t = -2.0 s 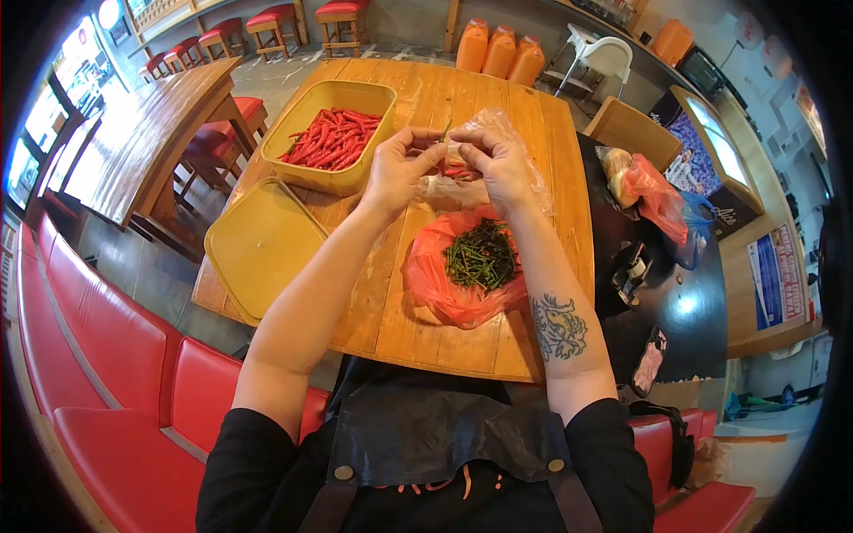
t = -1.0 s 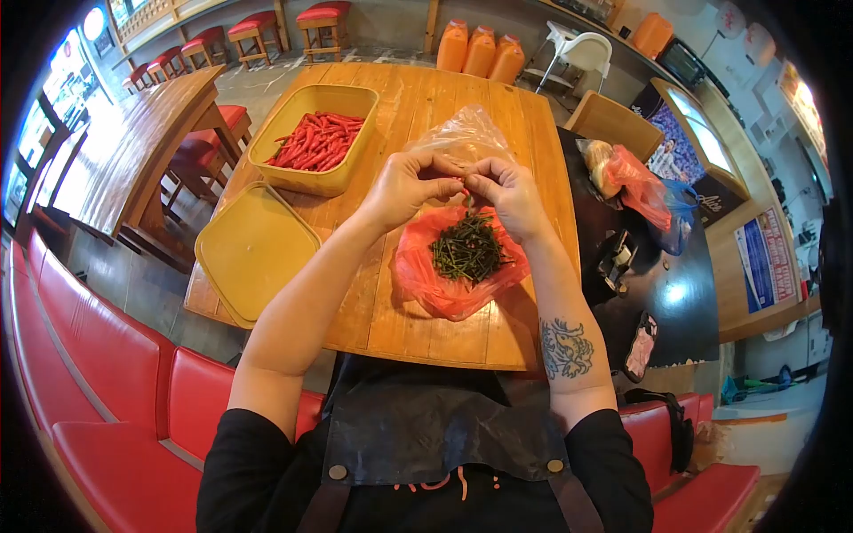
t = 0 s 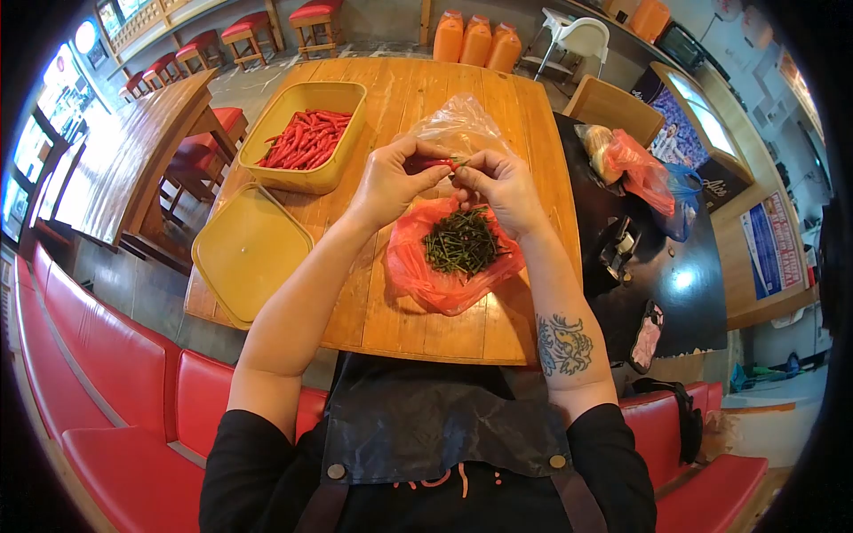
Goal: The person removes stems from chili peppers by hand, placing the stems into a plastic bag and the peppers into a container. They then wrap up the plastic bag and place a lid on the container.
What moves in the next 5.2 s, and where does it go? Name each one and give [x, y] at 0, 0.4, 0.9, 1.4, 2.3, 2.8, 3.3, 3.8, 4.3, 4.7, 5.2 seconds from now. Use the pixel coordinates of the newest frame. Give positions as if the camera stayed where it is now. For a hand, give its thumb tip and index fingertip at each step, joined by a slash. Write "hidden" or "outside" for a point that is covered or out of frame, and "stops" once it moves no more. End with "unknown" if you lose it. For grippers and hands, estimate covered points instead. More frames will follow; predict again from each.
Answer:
bunch of red chili peppers: hidden hidden hidden [436, 160] [453, 140] [451, 176] [439, 148] [443, 161] [443, 160] [440, 164] [454, 170]
left hand: [444, 172]/[445, 157] [444, 170]/[443, 156] [449, 174]/[445, 160] [326, 124]/[319, 102] [462, 153]/[462, 153] [456, 175]/[464, 183] [451, 154]/[452, 143] [455, 166]/[454, 155] [442, 154]/[440, 149] [452, 164]/[453, 155] [452, 169]/[458, 162]
right hand: [457, 174]/[456, 172] [466, 162]/[465, 163] [474, 161]/[472, 161] [480, 218]/[483, 224] [466, 164]/[465, 147] [468, 163]/[466, 163] [460, 160]/[459, 153] [469, 163]/[467, 157] [473, 161]/[471, 153] [467, 167]/[464, 160] [474, 169]/[472, 167]

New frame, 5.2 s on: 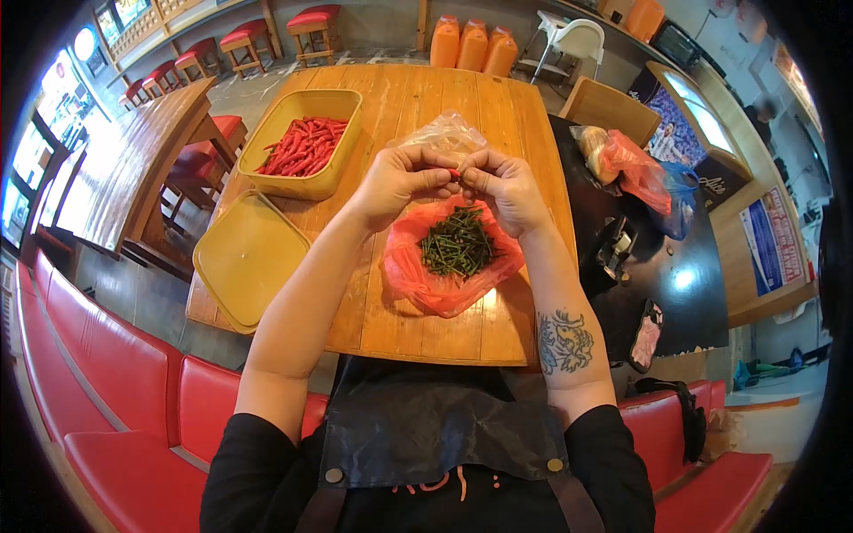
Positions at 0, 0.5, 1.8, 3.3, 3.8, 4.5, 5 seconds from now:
clear plastic bag: [444, 136] [444, 136] [464, 159] [435, 158] stops
bunch of dark red and green chili peppers: hidden [426, 171] [436, 155] [432, 164] [428, 193] [437, 182] [443, 173]
left hand: [445, 173]/[452, 166] [364, 127]/[368, 116] [432, 166]/[432, 147] [427, 153]/[434, 145] [437, 176]/[428, 167] [462, 184]/[449, 158] [443, 171]/[443, 164]
right hand: [467, 172]/[465, 171] [469, 194]/[461, 189] [458, 198]/[456, 184] [470, 162]/[463, 155] [449, 195]/[444, 183] [440, 197]/[442, 194] [464, 171]/[469, 170]

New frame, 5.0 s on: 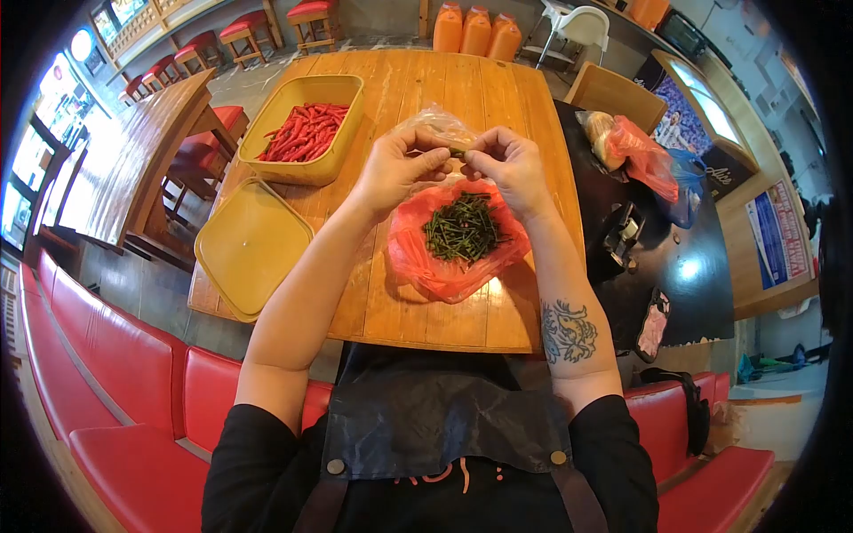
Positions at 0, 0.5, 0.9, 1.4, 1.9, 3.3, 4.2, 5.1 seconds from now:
bunch of red chili peppers: hidden hidden hidden hidden hidden hidden [426, 171] [418, 135]
left hand: [446, 153]/[447, 146] [449, 156]/[451, 143] [447, 153]/[448, 144] [446, 159]/[452, 154] [432, 149]/[441, 143] [377, 114]/[379, 104] [419, 179]/[417, 164] [429, 140]/[430, 129]
right hand: [467, 154]/[473, 152] [475, 152]/[479, 149] [469, 152]/[469, 148] [462, 160]/[460, 162] [479, 154]/[475, 154] [473, 170]/[472, 170] [449, 193]/[448, 182] [445, 156]/[448, 139]

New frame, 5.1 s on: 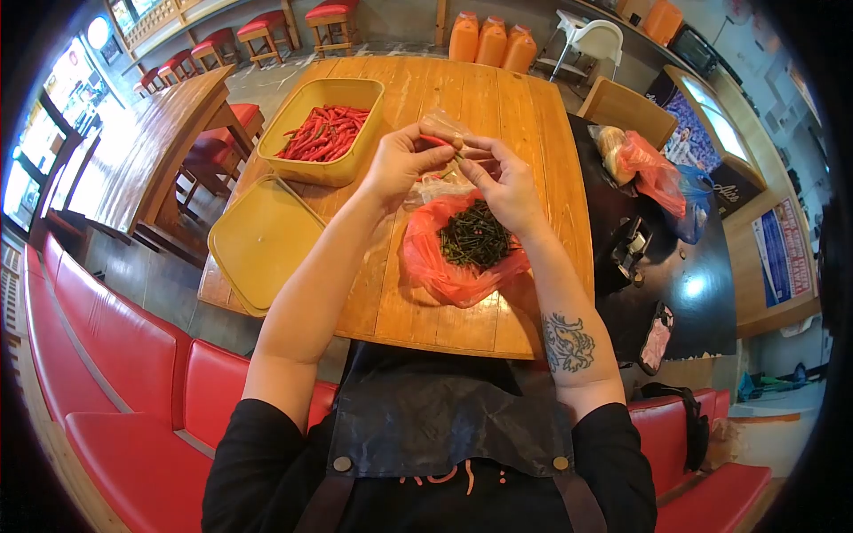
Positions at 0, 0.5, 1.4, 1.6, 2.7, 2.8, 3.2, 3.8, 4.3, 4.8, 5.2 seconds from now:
bunch of red chili peppers: [437, 143] [449, 155] [451, 158] [453, 161] [432, 148] [429, 144] hidden hidden hidden hidden hidden
small red chili pepper: hidden hidden hidden hidden hidden hidden hidden [441, 135] [468, 166] [464, 162] hidden
left hand: [448, 147]/[449, 137] [458, 156]/[458, 147] [453, 153]/[457, 148] [449, 151]/[456, 146] [445, 150]/[448, 136] [439, 145]/[441, 130] [341, 114]/[341, 97] [448, 141]/[444, 144] [468, 177]/[464, 168] [463, 168]/[457, 167] [434, 142]/[432, 138]
right hand: [463, 164]/[466, 148] [477, 160]/[472, 156] [477, 160]/[478, 163] [479, 160]/[478, 162] [500, 147]/[500, 146] [499, 148]/[499, 145] [498, 150]/[498, 144] [476, 198]/[472, 184] [479, 168]/[480, 164] [474, 165]/[484, 167] [483, 170]/[489, 167]

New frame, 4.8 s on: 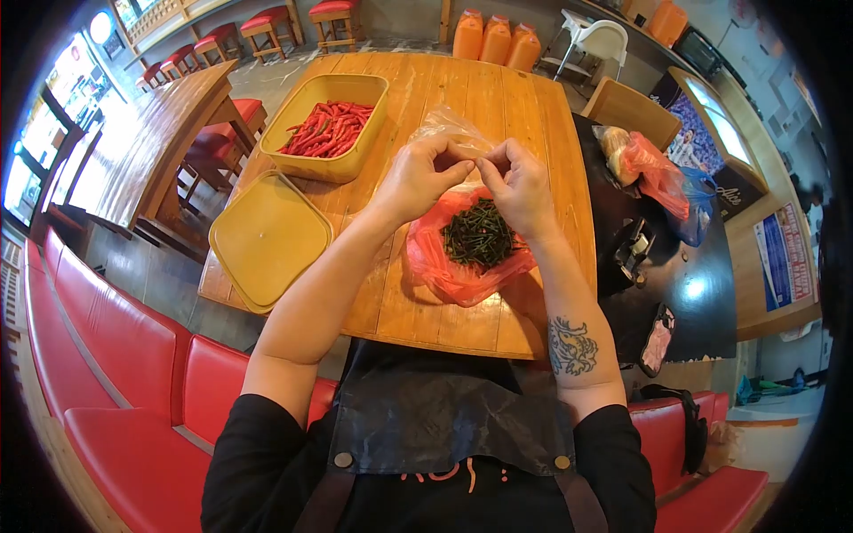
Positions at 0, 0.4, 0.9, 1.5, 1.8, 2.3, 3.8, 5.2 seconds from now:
clear plastic bag: [450, 133] [450, 133] [454, 155] [438, 147] [418, 129] [426, 133] [446, 144] [454, 142]
small red chili pepper: hidden hidden hidden hidden [443, 155] [463, 163] hidden hidden
left hand: [469, 166]/[463, 165] [441, 140]/[438, 135] [438, 152]/[436, 145] [414, 183]/[414, 156] [432, 157]/[428, 127] [454, 167]/[452, 156] [460, 179]/[459, 169] [457, 197]/[459, 181]
right hand: [480, 163]/[490, 165] [490, 168]/[495, 166] [481, 200]/[479, 196] [441, 168]/[436, 158] [448, 159]/[443, 156] [475, 166]/[472, 162] [498, 173]/[497, 166] [499, 164]/[501, 161]

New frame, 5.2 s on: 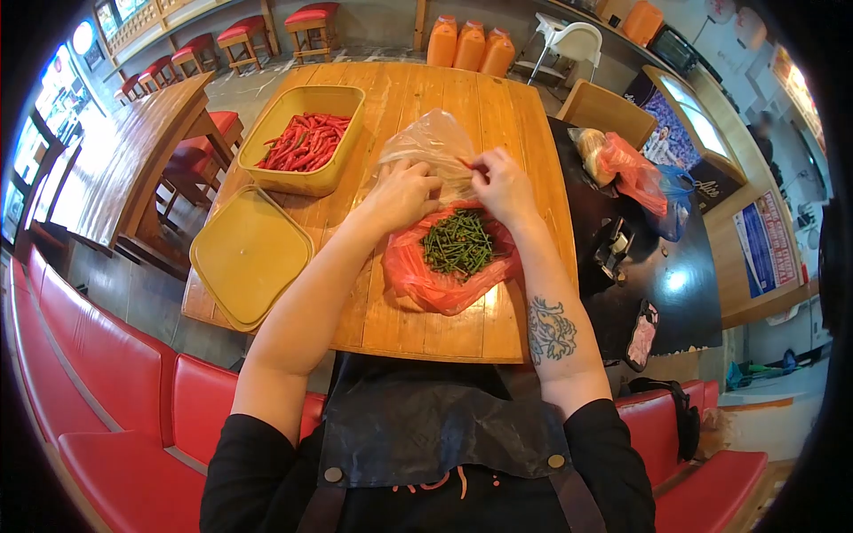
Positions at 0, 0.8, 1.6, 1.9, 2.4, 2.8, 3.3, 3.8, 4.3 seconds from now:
long red chili pepper: [469, 165] [453, 149] [423, 147] [423, 147] [424, 149] [424, 163] [431, 175] [380, 134] hidden
left hand: [436, 206]/[437, 190] [448, 171]/[444, 159] [433, 154]/[442, 152] [440, 158]/[443, 154] [441, 160]/[443, 155] [450, 167]/[443, 159] [450, 170]/[442, 163] [395, 129]/[390, 121] [397, 130]/[399, 114]
right hand: [476, 172]/[478, 168] [455, 160]/[456, 153] [451, 179]/[450, 175] [454, 171]/[452, 168] [454, 169]/[451, 169] [455, 165]/[454, 167] [456, 163]/[455, 167] [472, 167]/[473, 171] [477, 179]/[475, 175]

